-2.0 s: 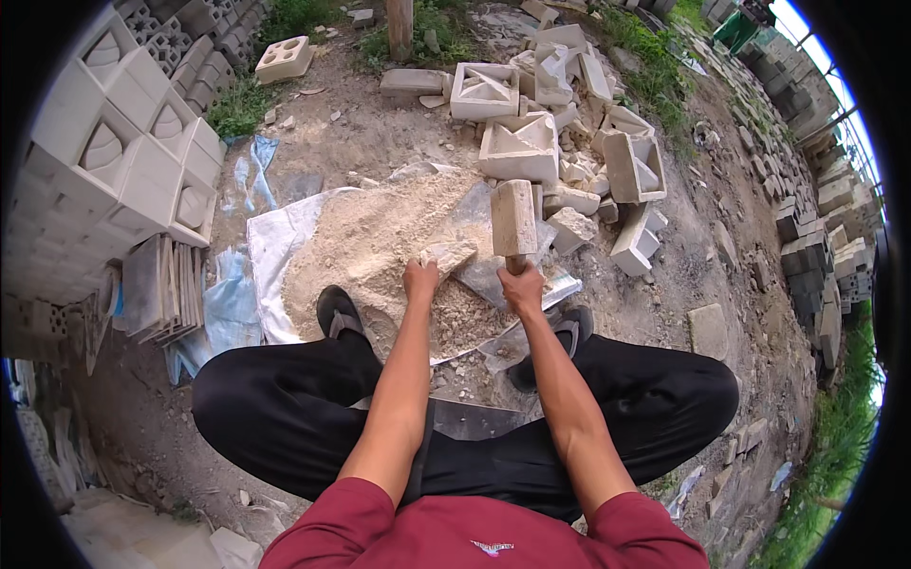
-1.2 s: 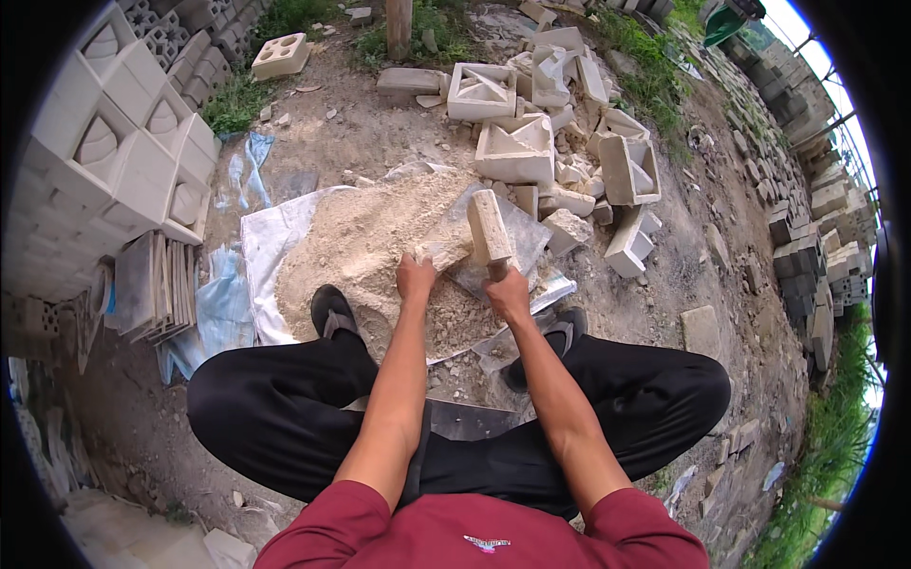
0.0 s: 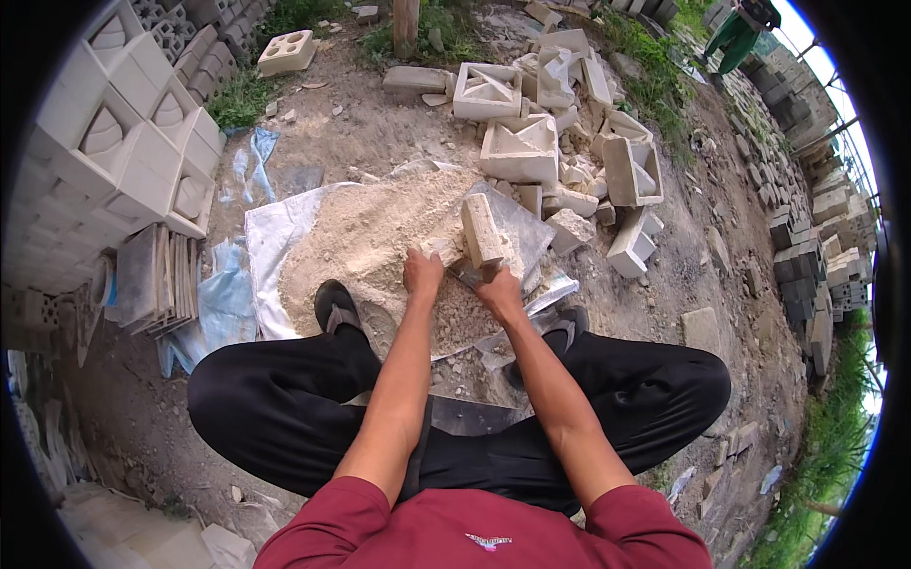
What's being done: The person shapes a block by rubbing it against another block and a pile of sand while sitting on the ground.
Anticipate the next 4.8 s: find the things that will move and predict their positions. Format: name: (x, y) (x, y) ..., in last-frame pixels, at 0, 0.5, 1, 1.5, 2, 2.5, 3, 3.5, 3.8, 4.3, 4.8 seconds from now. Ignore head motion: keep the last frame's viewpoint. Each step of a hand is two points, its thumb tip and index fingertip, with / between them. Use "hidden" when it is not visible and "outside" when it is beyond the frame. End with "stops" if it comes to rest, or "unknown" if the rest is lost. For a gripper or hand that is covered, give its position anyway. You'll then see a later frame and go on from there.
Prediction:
wooden mallet: (483, 236) (472, 234) (483, 228) (479, 223) (486, 229) (469, 232) (510, 237) (513, 238) (501, 239) (487, 224) (488, 231)
broken beige concrete chunk: (443, 250) (440, 250) (441, 252) (436, 251) (412, 259) (394, 265) stops
left hand: (436, 253)/(415, 256) (434, 251)/(414, 256) (434, 253)/(412, 256) (432, 253)/(410, 257) (411, 256)/(394, 263) (448, 253)/(440, 231) (460, 271)/(456, 239) (466, 275)/(456, 243) (470, 267)/(456, 240) (456, 248)/(450, 239) (471, 253)/(460, 245)
right hand: (480, 280)/(499, 272) (471, 277)/(493, 270) (477, 265)/(499, 258) (471, 261)/(493, 261) (478, 262)/(499, 262) (467, 265)/(490, 263) (497, 269)/(519, 268) (500, 268)/(522, 266) (491, 272)/(511, 265) (478, 268)/(498, 259) (481, 266)/(504, 263)

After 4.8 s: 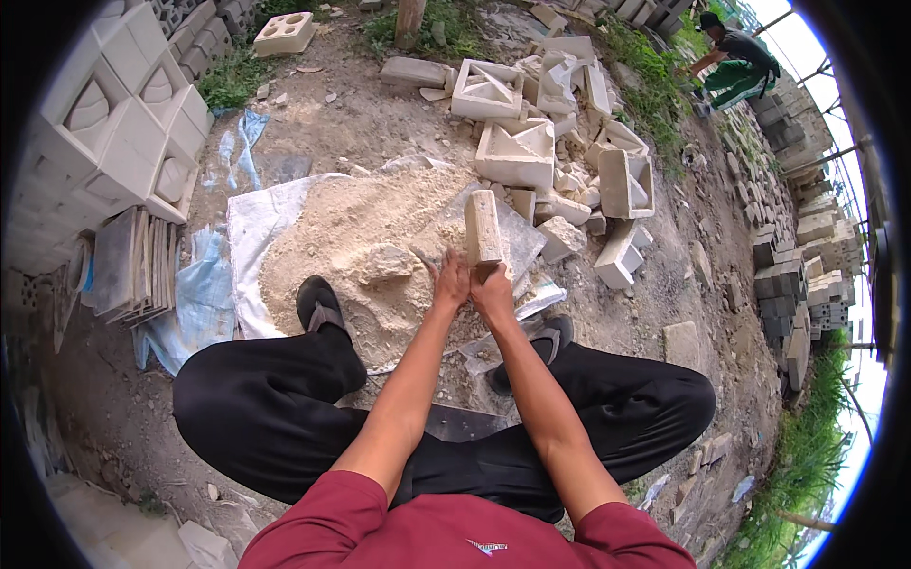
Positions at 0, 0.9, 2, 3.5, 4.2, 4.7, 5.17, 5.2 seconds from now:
wooden mallet: (483, 233) (471, 238) (475, 238) (484, 238) (511, 235) (512, 250) (495, 246) (495, 246)
left hand: (463, 254)/(450, 245) (427, 245)/(436, 243) (440, 244)/(459, 236) (448, 240)/(464, 237) (449, 232)/(452, 227) (485, 245)/(479, 232) (465, 251)/(457, 236) (462, 246)/(456, 232)
right hand: (473, 269)/(496, 267) (466, 279)/(489, 273) (468, 281)/(490, 275) (478, 277)/(498, 272) (494, 273)/(511, 274) (497, 288)/(515, 288) (485, 286)/(503, 282) (487, 285)/(504, 282)

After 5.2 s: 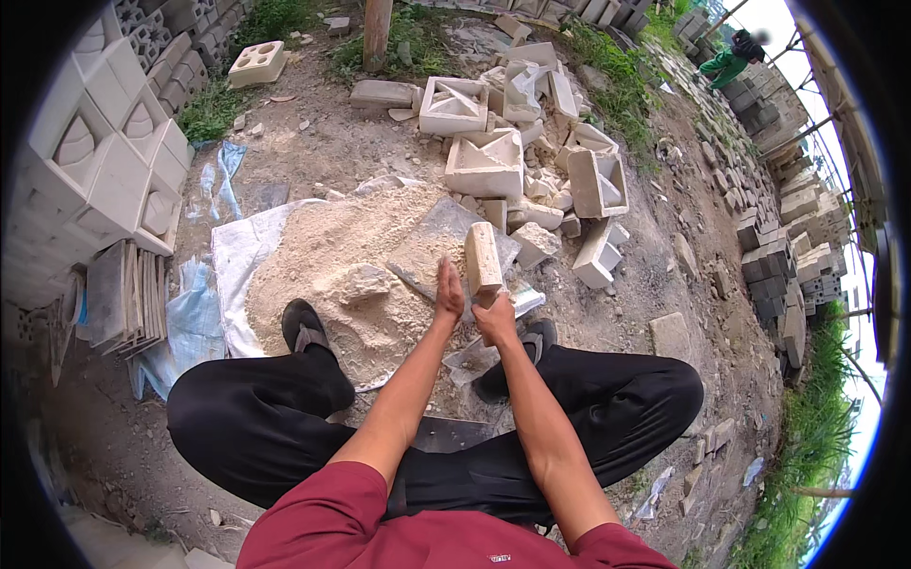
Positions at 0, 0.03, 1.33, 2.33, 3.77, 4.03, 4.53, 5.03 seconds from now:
wooden mallet: (483, 263) (483, 263) (477, 260) (475, 254) (487, 243) (484, 257) (482, 248) (464, 246)
left hand: (454, 270)/(447, 256) (452, 265)/(446, 253) (448, 256)/(467, 256) (363, 144)/(389, 128) (384, 303)/(388, 286) (382, 304)/(387, 287) (388, 307)/(390, 289) (382, 308)/(382, 291)
right hand: (475, 302)/(492, 298) (477, 301)/(494, 298) (465, 297)/(488, 292) (468, 290)/(489, 285) (478, 274)/(493, 283) (473, 286)/(489, 290) (473, 279)/(489, 280) (457, 281)/(472, 284)

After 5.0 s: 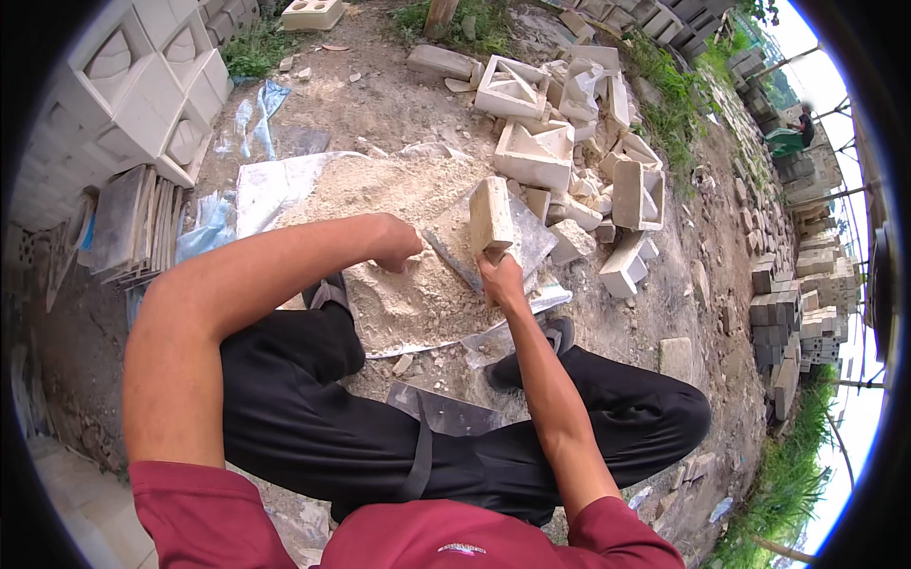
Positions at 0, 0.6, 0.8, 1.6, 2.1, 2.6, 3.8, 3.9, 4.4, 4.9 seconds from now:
wooden mallet: (491, 220) (474, 225) (471, 228) (504, 230) (511, 229) (501, 244) (481, 239) (481, 232) (503, 225) (528, 225)
right hand: (479, 256)/(493, 261) (463, 260)/(480, 262) (464, 262)/(485, 266) (497, 271)/(512, 268) (504, 270)/(515, 274) (490, 289)/(506, 287) (474, 281)/(491, 279) (473, 280)/(489, 278) (489, 268)/(502, 267) (510, 265)/(516, 275)

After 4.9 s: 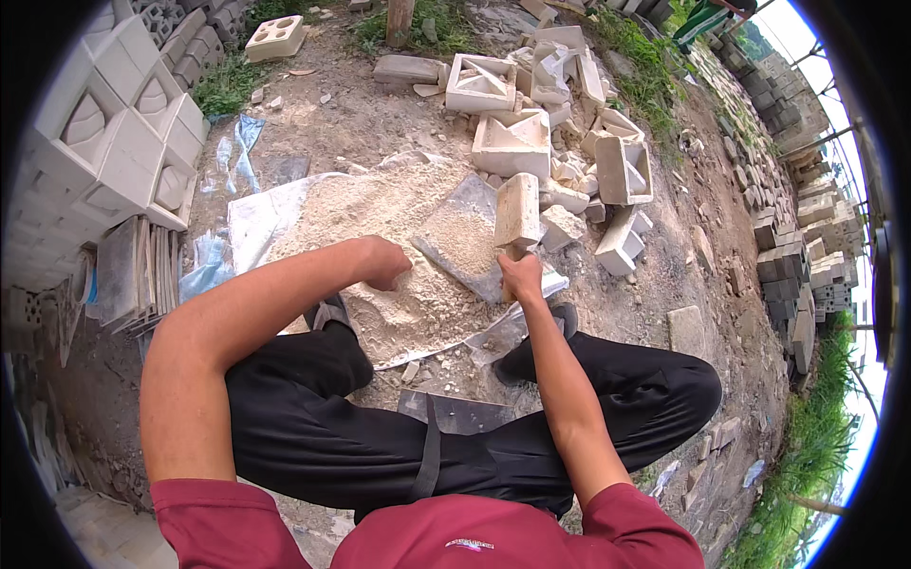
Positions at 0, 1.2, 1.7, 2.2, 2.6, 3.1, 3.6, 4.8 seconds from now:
wooden mallet: (517, 218) (494, 221) (504, 211) (500, 211) (502, 205) (483, 217) (506, 224) (494, 197)
left hand: (398, 286)/(396, 271) (397, 282)/(399, 265) (381, 295)/(382, 278) (392, 307)/(396, 284) (391, 299)/(395, 277) (402, 294)/(406, 271) (391, 294)/(391, 277) (393, 280)/(388, 270)
right hand: (503, 259)/(512, 268) (497, 255)/(504, 264) (485, 233)/(490, 252) (480, 255)/(492, 263) (472, 253)/(484, 258) (487, 259)/(499, 260) (491, 262)/(504, 265) (480, 244)/(494, 248)

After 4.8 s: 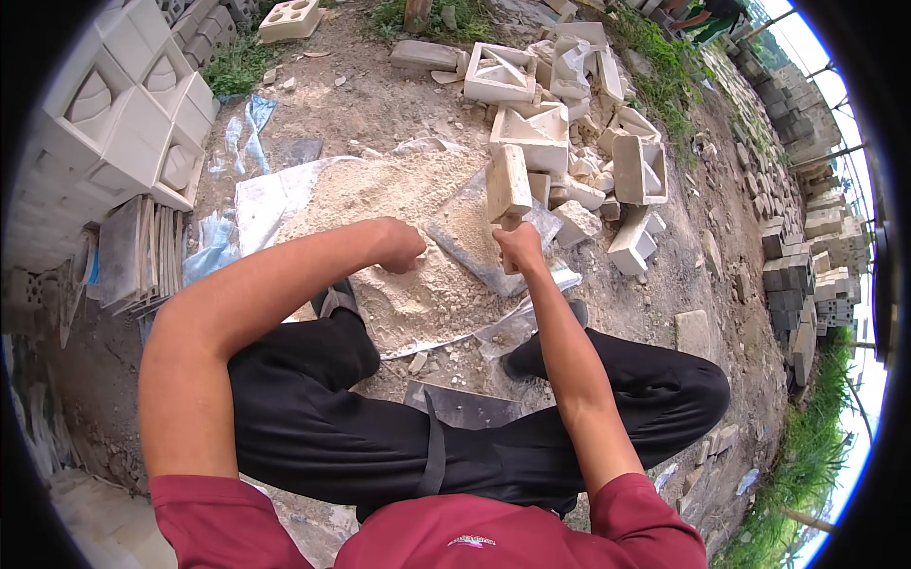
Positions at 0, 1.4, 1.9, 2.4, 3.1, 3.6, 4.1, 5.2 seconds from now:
wooden mallet: (508, 189) (467, 212) (472, 215) (495, 223) (517, 214) (526, 204) (494, 213) (480, 191)
right hand: (493, 236)/(507, 240) (469, 262)/(486, 254) (472, 260)/(488, 254) (495, 265)/(509, 263) (505, 261)/(524, 257) (508, 249)/(520, 248) (488, 254)/(505, 249) (481, 238)/(493, 237)

